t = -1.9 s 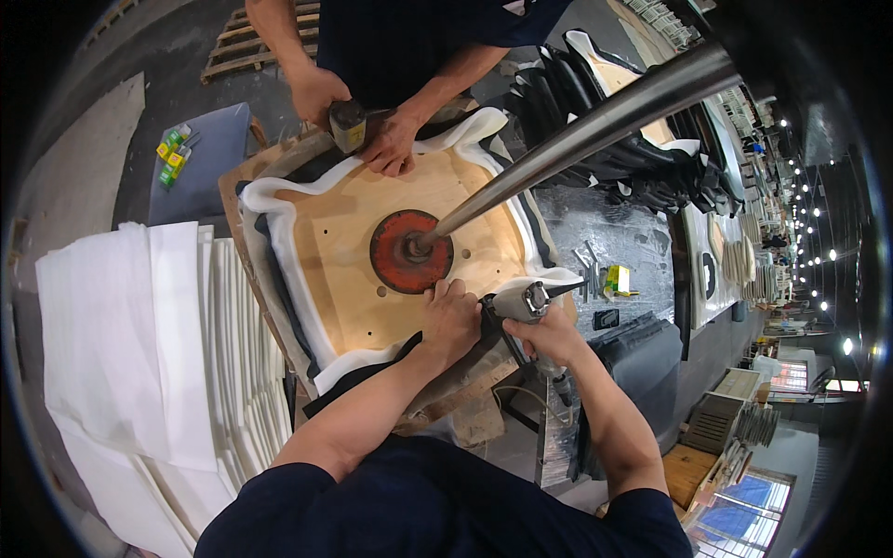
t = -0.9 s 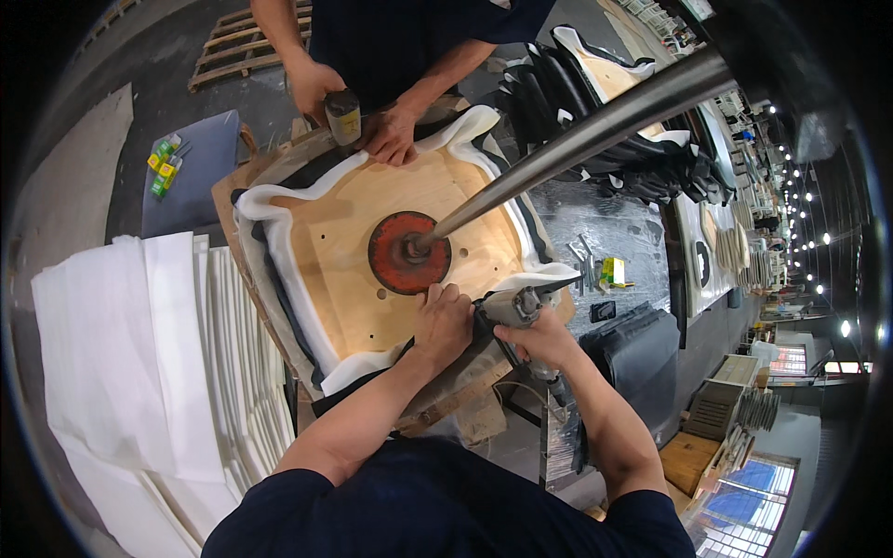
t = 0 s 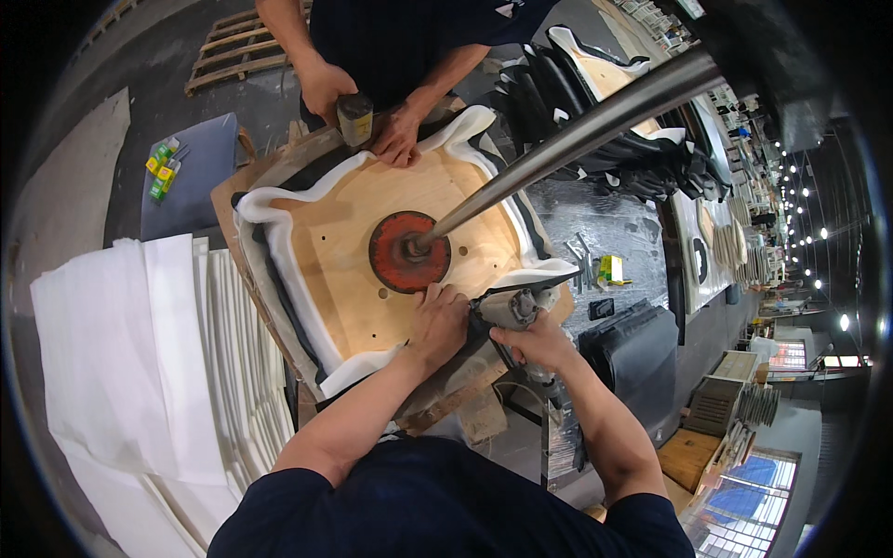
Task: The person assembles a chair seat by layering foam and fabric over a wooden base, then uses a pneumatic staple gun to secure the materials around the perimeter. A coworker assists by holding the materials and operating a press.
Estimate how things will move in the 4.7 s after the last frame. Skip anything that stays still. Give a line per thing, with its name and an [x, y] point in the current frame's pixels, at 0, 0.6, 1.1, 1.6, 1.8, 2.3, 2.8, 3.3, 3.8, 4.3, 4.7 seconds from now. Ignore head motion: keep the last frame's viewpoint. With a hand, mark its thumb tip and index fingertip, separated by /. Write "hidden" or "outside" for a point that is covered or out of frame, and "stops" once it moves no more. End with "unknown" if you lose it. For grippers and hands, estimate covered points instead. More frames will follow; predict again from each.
grey pneumatic staple gun: [508, 312] [510, 317] [500, 316] [511, 314] [505, 322] [493, 324] [497, 328] [485, 326] [489, 338] [480, 330] [480, 340]
left hand: [464, 312]/[465, 309] [465, 308]/[464, 303] [465, 307]/[465, 303] [444, 310]/[437, 304] [456, 316]/[447, 313] [456, 319]/[454, 316] [456, 315]/[452, 310] [455, 313]/[449, 309] [447, 322]/[442, 315] [446, 322]/[442, 315] [440, 325]/[434, 321]
right hand: [491, 333]/[498, 328] [492, 336]/[498, 329] [484, 336]/[492, 331] [490, 333]/[494, 324] [486, 340]/[489, 331] [477, 347]/[484, 339] [479, 347]/[485, 338] [466, 346]/[474, 336] [469, 357]/[476, 353] [458, 350]/[466, 340] [460, 359]/[471, 360]

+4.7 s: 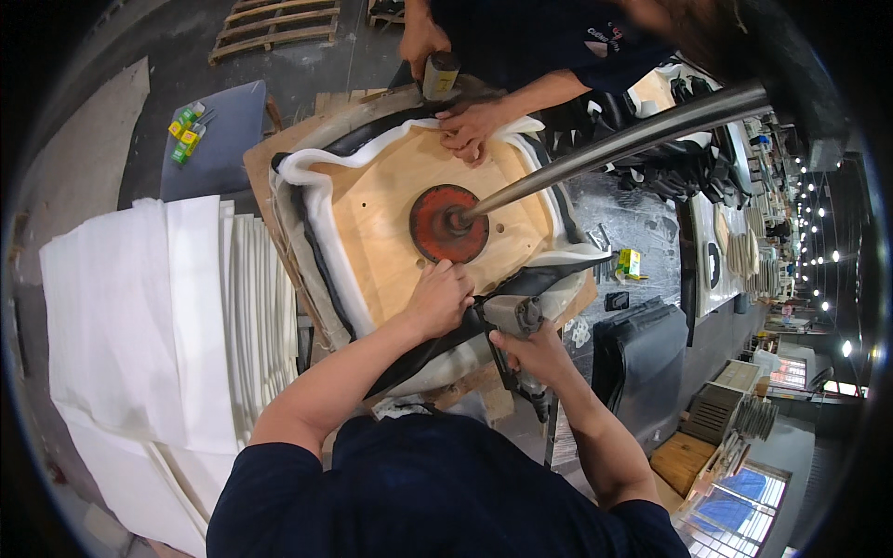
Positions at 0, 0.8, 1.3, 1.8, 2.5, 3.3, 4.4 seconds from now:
grey pneumatic staple gun: [511, 318] [498, 324] [506, 385] [501, 417] [500, 427] [416, 447] [514, 376]
left hand: [471, 302]/[465, 297] [460, 302]/[457, 299] [449, 317]/[447, 309] [462, 371]/[474, 331] [348, 327]/[320, 291] [352, 353]/[359, 324] [412, 351]/[418, 338]
right hand: [491, 336]/[500, 338] [477, 339]/[484, 334] [481, 395]/[501, 360] [480, 426]/[502, 396] [477, 440]/[499, 407] [389, 454]/[412, 417] [495, 380]/[505, 366]

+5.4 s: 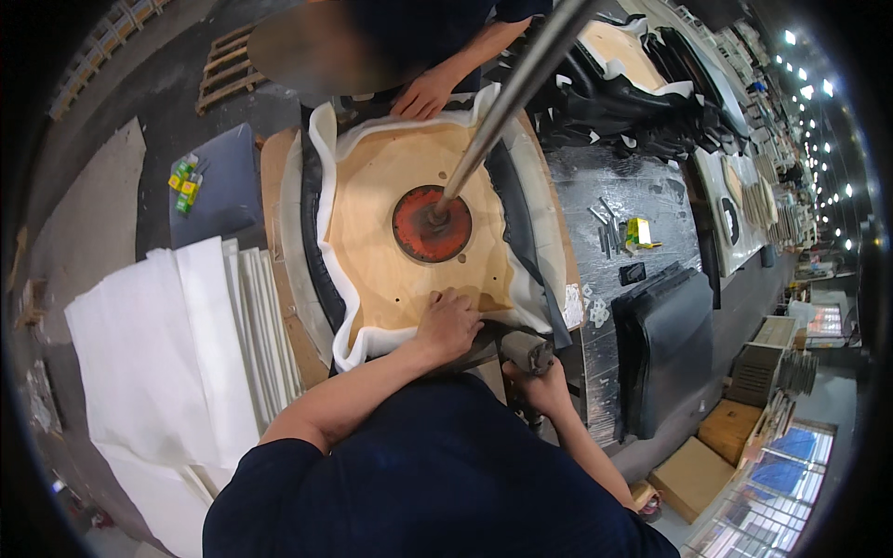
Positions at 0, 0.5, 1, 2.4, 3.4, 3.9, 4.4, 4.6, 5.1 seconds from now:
grey pneumatic staple gun: [525, 354] [522, 325] [516, 319] [495, 307] [511, 305] [508, 312] stops
left hand: [479, 327]/[474, 322] [483, 323]/[479, 317] [479, 321]/[480, 307] [408, 352]/[403, 341] [404, 354]/[396, 341] [416, 357]/[414, 347] [419, 352]/[412, 338] stops
right hand: [504, 367]/[513, 346] [504, 339]/[505, 332] [496, 329]/[502, 329] [473, 322]/[486, 307] [485, 320]/[502, 322] stops

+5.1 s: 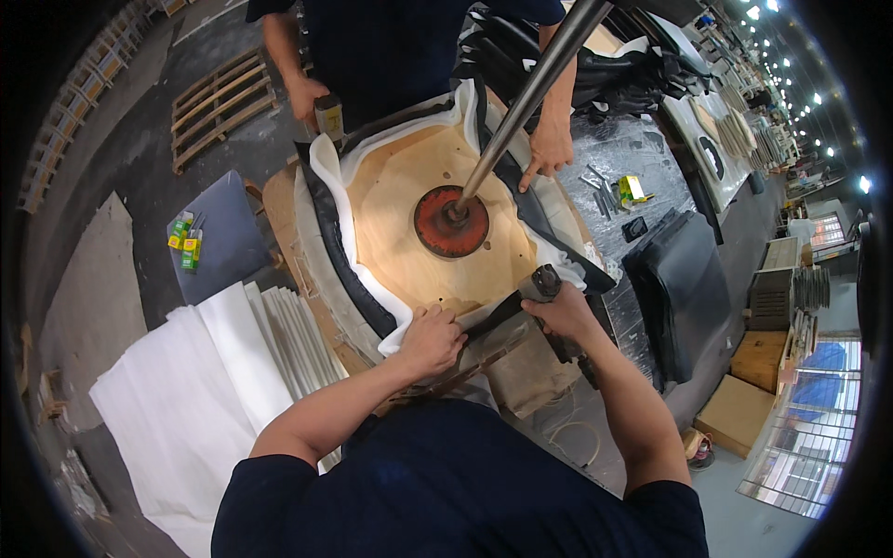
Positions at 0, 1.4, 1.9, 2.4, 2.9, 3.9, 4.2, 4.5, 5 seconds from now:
grey pneumatic staple gun: [541, 287] [545, 287] [544, 289] [510, 329] [501, 325] [577, 334] [561, 312] [548, 299] [542, 293]
left hand: [465, 339]/[455, 338] [473, 345]/[459, 337] [471, 337]/[460, 337] [468, 329]/[458, 333] [470, 329]/[463, 331] [504, 317]/[498, 301] [511, 314]/[503, 297] [510, 307]/[505, 297] [511, 304]/[508, 294]
right hand: [523, 305]/[536, 297] [524, 305]/[538, 299] [524, 305]/[538, 300] [495, 341]/[497, 336] [483, 338]/[487, 338] [554, 341]/[557, 334] [544, 326]/[546, 319] [532, 311]/[536, 308] [526, 307]/[532, 299]

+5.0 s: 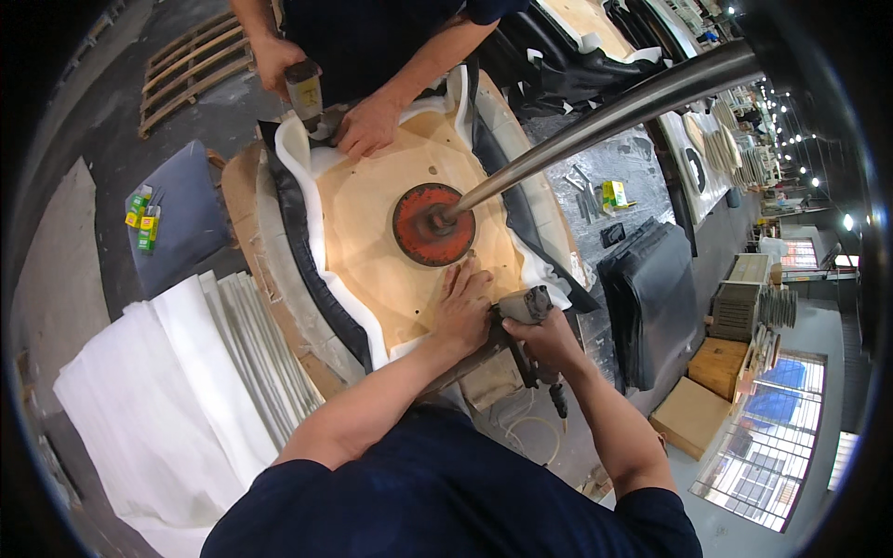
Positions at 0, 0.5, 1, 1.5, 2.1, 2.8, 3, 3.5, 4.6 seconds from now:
grey pneumatic staple gun: [523, 310] [520, 316] [519, 318] [512, 316] [510, 321] [505, 327] [498, 334] [497, 330] [499, 343]
left hand: [487, 316]/[485, 304] [483, 321]/[480, 314] [476, 325]/[470, 315] [469, 326]/[463, 313] [461, 321]/[458, 309] [460, 339]/[446, 287] [462, 335]/[444, 283] [450, 331]/[445, 285] [448, 353]/[451, 325]
right hand: [505, 324]/[511, 314] [503, 333]/[509, 323] [501, 334]/[506, 329] [494, 332]/[498, 325] [491, 336]/[495, 331] [485, 341]/[489, 336] [480, 349]/[485, 343] [475, 343]/[483, 341] [475, 350]/[476, 343]

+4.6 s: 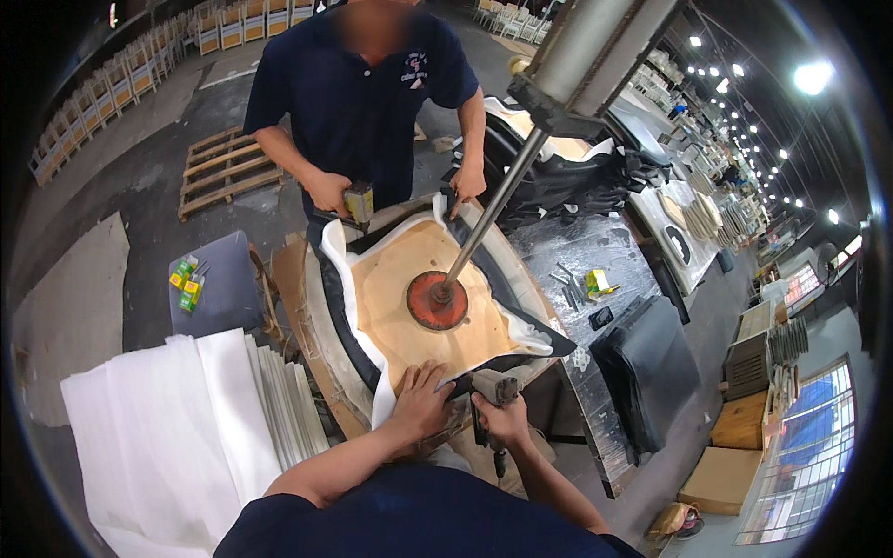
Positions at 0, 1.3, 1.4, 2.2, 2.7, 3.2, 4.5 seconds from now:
grey pneumatic staple gun: [494, 389] [477, 395] [477, 399] [471, 407] [476, 406] [479, 406] [472, 409]
left hand: [453, 405]/[454, 382] [426, 238]/[422, 211] [431, 241]/[429, 216] [450, 220]/[445, 214] [449, 227]/[450, 219] [450, 229]/[448, 221] [513, 353]/[520, 344]
right hand: [474, 395]/[475, 392] [459, 404]/[473, 382] [458, 406]/[474, 382] [454, 413]/[472, 385] [457, 412]/[475, 387] [459, 411]/[476, 387] [453, 417]/[470, 389]

